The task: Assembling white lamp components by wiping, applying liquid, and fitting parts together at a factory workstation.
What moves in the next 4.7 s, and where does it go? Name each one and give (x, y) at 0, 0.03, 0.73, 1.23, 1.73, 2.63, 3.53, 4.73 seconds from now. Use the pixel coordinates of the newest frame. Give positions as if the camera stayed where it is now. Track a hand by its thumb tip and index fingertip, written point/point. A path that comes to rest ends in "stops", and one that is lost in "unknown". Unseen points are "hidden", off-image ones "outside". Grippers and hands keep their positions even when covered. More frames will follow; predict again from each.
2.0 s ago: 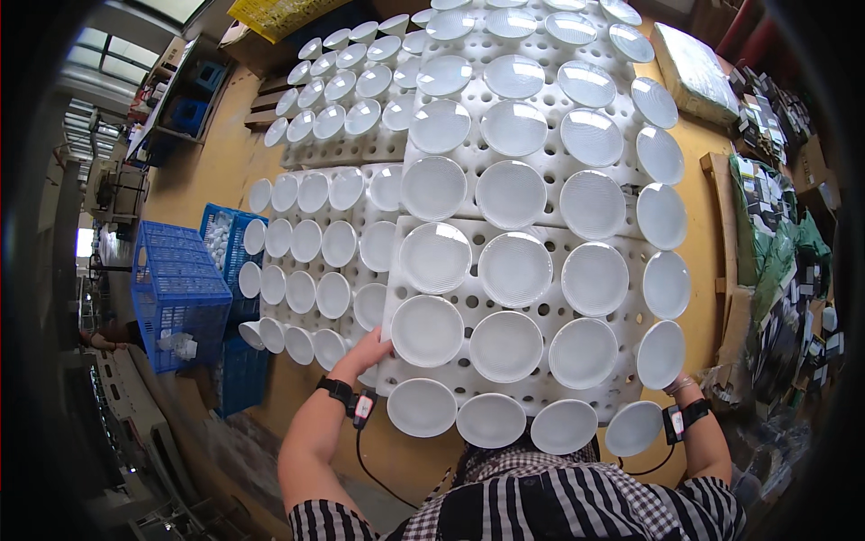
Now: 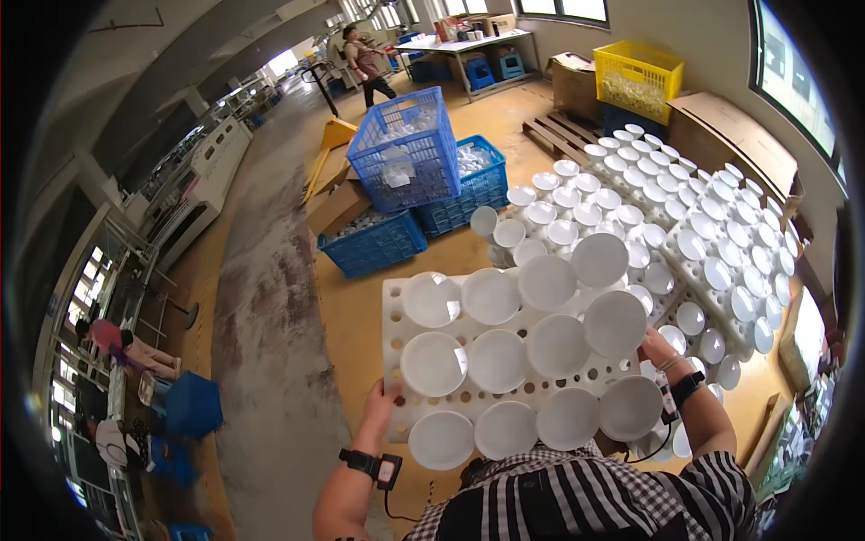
white perforated tray of lamp cups: (520, 354) (512, 358) (357, 479) outside outside (151, 533) (125, 511) (111, 506)
white lamp cup: (442, 440) (437, 444) (449, 531) outside outside outside outside (141, 539)
left hand: (402, 385)/(403, 380) (393, 392)/(394, 386) outside outside outside outside outside outside
right hand: (635, 332)/(627, 336) (625, 328)/(618, 332) (426, 338)/(428, 343) (304, 435)/(311, 438) (235, 481)/(240, 482) (172, 501)/(177, 503) (144, 496)/(148, 499) (127, 501)/(130, 504)

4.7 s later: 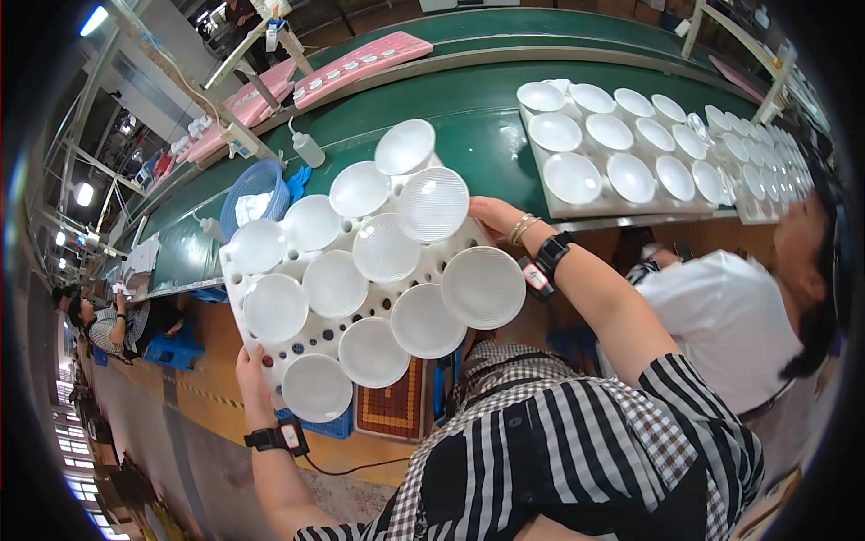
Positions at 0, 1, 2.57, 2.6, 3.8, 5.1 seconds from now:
white perforated tray of lamp cups: (365, 270) (396, 136) (553, 171) stops
white lamp cup: (318, 387) (332, 246) hidden hidden hidden hidden
left hand: (259, 346)/(260, 342) (311, 244)/(314, 243) (463, 276)/(465, 278) (464, 279)/(466, 280) (430, 294)/(429, 295) (471, 319)/(472, 323)
right hand: (463, 210)/(456, 210) (534, 197)/(528, 199) (532, 295)/(531, 276) (533, 304)/(531, 286) (547, 414)/(548, 403) (533, 402)/(531, 399)

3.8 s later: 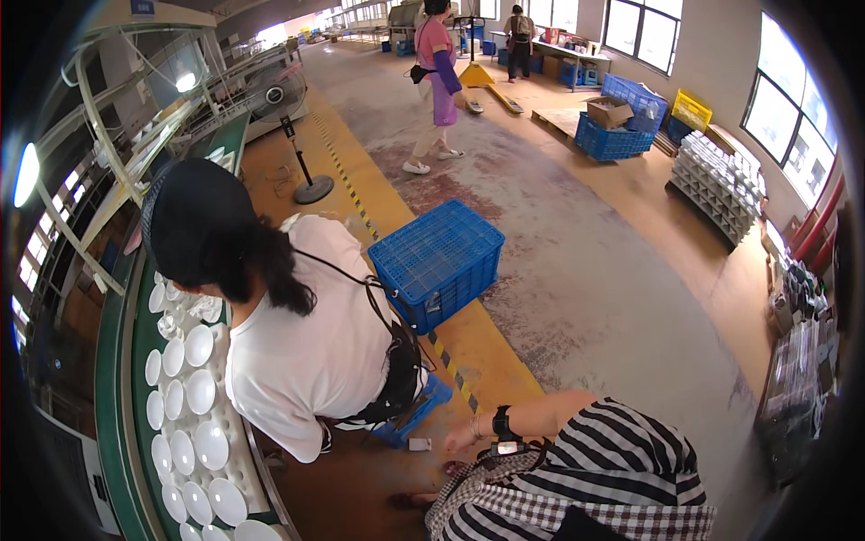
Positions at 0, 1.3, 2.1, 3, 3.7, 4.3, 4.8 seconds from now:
left hand: outside outside/(398, 540) (385, 530)/(390, 528) (383, 533)/(390, 532) (382, 536)/(390, 537) outside outside
right hand: (454, 453)/(445, 453) (450, 466)/(450, 465) (466, 454)/(465, 452) (458, 452)/(462, 449) (457, 451)/(463, 450) (475, 447)/(475, 448) (478, 440)/(476, 440)

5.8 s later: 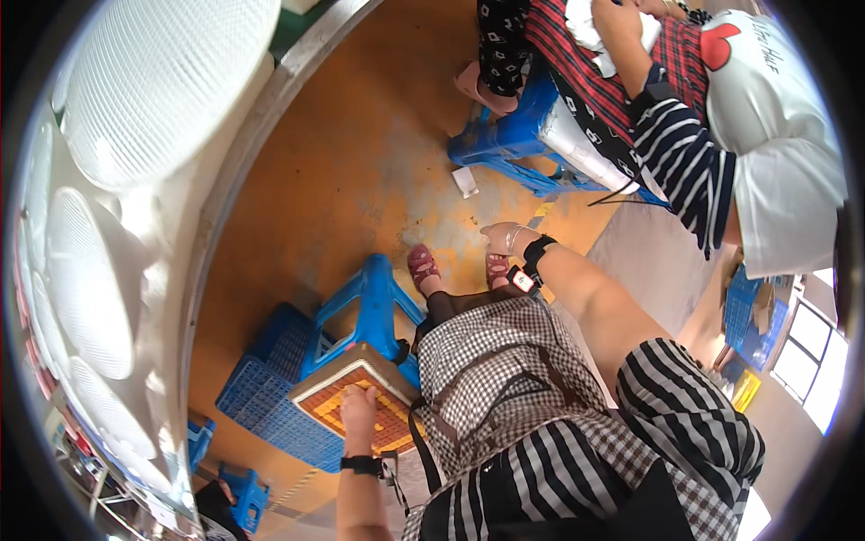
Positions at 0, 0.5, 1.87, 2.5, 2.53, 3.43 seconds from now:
small white packet: (465, 181) (465, 181) (435, 191) (435, 263) (437, 270) (425, 57)
left hand: (374, 389)/(358, 394) (365, 407)/(356, 409) (372, 414)/(347, 411) (370, 383)/(360, 388) (371, 382)/(361, 386) (382, 421)/(376, 415)
right hand: (493, 247)/(487, 237) (484, 217)/(483, 197) (448, 203)/(449, 183) (455, 262)/(444, 246) (458, 270)/(446, 251) (457, 96)/(461, 33)

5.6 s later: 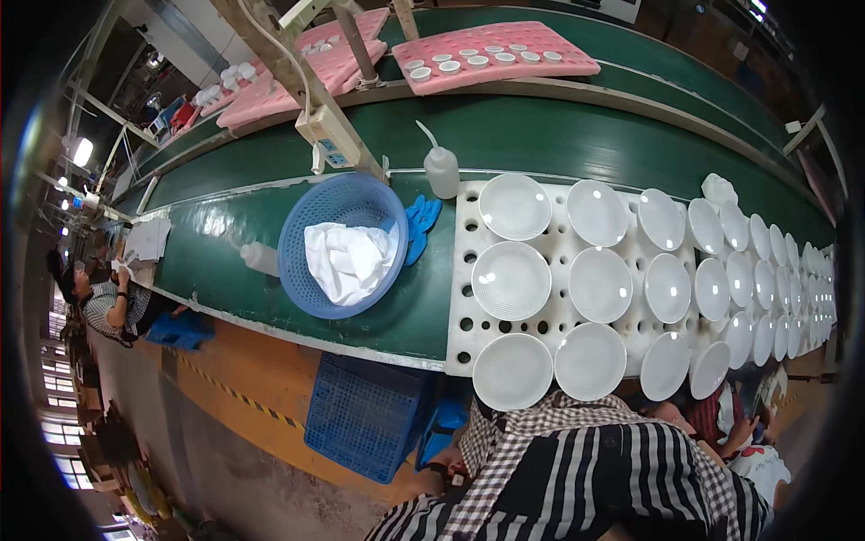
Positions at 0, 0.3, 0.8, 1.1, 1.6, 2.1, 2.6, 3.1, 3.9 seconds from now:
translucent squeeze bottle: (442, 172) (442, 172) (442, 172) (442, 172) (442, 172) (442, 172) (442, 172) (444, 163) (414, 264)
round blue basket with white cloth: (343, 245) (343, 245) (343, 245) (343, 245) (335, 243) (324, 249) stops
left hand: (469, 453)/(463, 451) (459, 450)/(458, 446) (420, 412)/(423, 413) (382, 357)/(376, 345) (351, 285)/(347, 270) (410, 274)/(403, 247) (438, 175)/(399, 152) (464, 163)/(427, 140) (445, 251)/(411, 216)
right hand: (643, 421)/(642, 414) (625, 430)/(624, 423) (589, 412)/(588, 408) (567, 412)/(567, 402) (564, 420)/(564, 409) (570, 409)/(569, 398) (571, 405)/(569, 396) (575, 400)/(575, 393) (545, 405)/(542, 393)

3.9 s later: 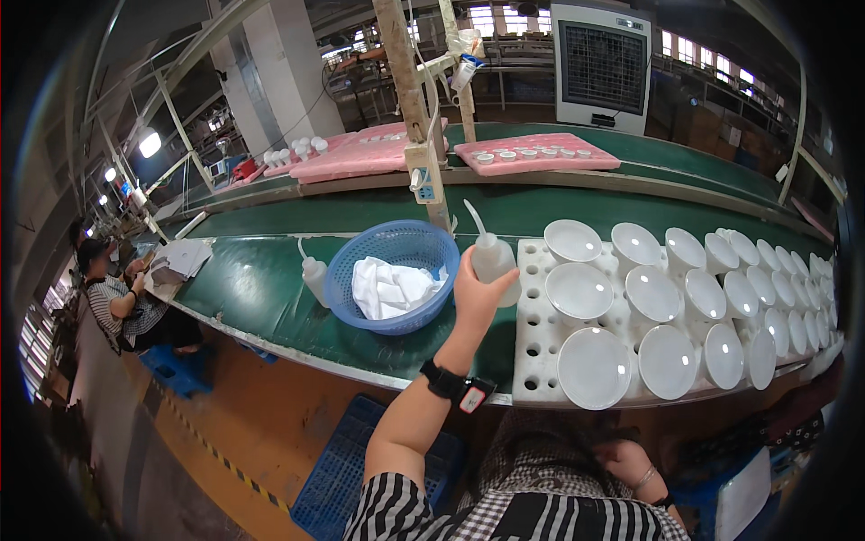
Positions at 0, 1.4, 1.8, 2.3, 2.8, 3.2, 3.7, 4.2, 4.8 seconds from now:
white lamp cup: (595, 368) (595, 368) (595, 368) (595, 368) (595, 368) (595, 368) (595, 368) (595, 368) (571, 344)
translucent squeeze bottle: (495, 268) (483, 344) stops
left hand: (515, 273)/(485, 247) (501, 353)/(474, 321) unknown
right hand: (600, 460)/(595, 450) (595, 473)/(590, 463) (593, 473)/(587, 463) (594, 474)/(588, 465) (595, 477)/(589, 468) (595, 478)/(589, 468) (605, 454)/(601, 437) (583, 414)/(604, 379) (561, 364)/(571, 351)

